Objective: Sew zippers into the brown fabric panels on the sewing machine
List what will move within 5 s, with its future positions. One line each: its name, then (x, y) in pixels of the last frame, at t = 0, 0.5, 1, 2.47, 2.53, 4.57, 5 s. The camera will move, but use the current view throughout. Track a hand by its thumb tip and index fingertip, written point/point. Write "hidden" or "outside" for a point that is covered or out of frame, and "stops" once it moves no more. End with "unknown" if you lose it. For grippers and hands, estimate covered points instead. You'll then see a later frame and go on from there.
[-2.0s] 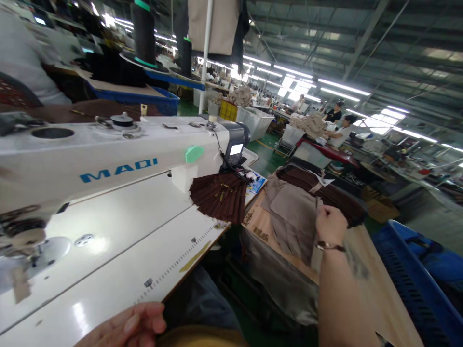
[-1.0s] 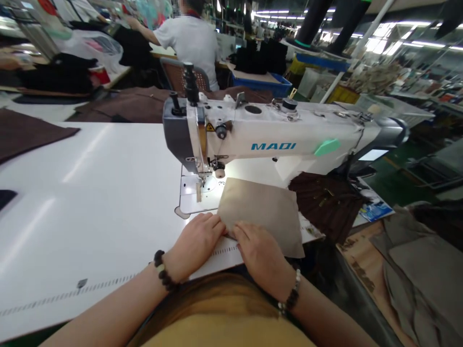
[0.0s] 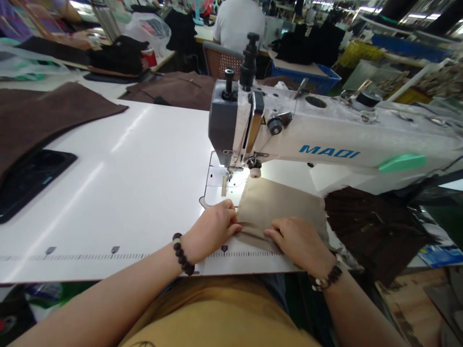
beige lining fabric piece: (281, 212) (285, 216) (277, 221) (251, 229) (250, 230) hidden hidden
left hand: (240, 224)/(234, 230) (238, 230)/(244, 225) (224, 227)/(234, 213) (222, 276)/(236, 262) (223, 278)/(236, 265) unknown
right hand: (269, 228)/(277, 239) (269, 234)/(249, 220) (254, 229)/(242, 218) (234, 200)/(228, 185) (233, 201)/(227, 185) (357, 215)/(345, 214) (356, 214)/(348, 217)

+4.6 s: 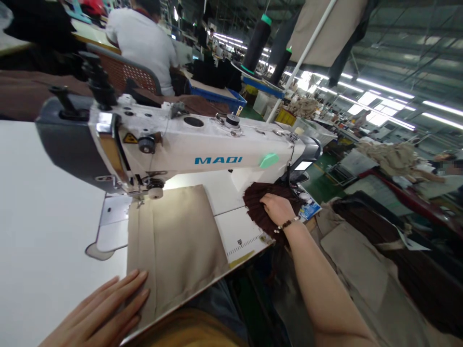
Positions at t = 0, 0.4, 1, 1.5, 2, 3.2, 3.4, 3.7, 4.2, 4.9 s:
beige lining fabric piece: hidden hidden (175, 249) (176, 246) (172, 254) (171, 269) (177, 268) (181, 261) (181, 252) (180, 251)
brown zipper with brass pull: hidden hidden (218, 181) (138, 256) (137, 262) (133, 295) (141, 293) (146, 283) (148, 273) (149, 266)
right hand: (266, 204)/(260, 206) (264, 203)/(261, 207) (218, 213)/(212, 211) (146, 271)/(137, 268) (143, 236)/(147, 238) (143, 269)/(134, 244) (144, 268)/(135, 243) (146, 266)/(137, 241) (148, 253)/(137, 230) (146, 249)/(140, 225)

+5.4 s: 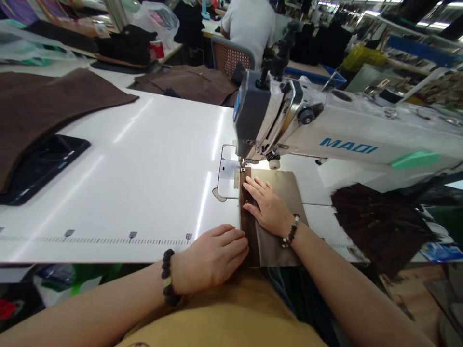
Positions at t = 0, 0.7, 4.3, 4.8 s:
beige lining fabric piece: (273, 218) (272, 219) (254, 174) (254, 174)
brown zipper with brass pull: (248, 218) (245, 218) (230, 183) (230, 183)
brown fabric panel with slot: (45, 106) (45, 106) outside outside
left hand: (247, 259)/(251, 253) (249, 239)/(253, 231) outside outside

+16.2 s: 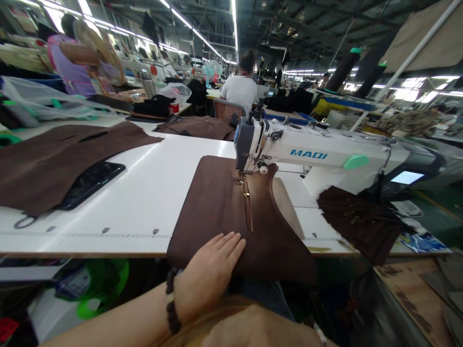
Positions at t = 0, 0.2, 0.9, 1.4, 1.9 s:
beige lining fabric piece: (285, 205) (285, 205) (277, 212) stops
brown zipper with brass pull: (248, 206) (248, 206) (244, 215) stops
brown fabric panel with slot: (239, 217) (240, 213) (229, 190) stops
left hand: (230, 264)/(247, 245) (234, 225)/(239, 233) (243, 183)/(230, 207) (243, 183)/(230, 206) (241, 181)/(227, 205)

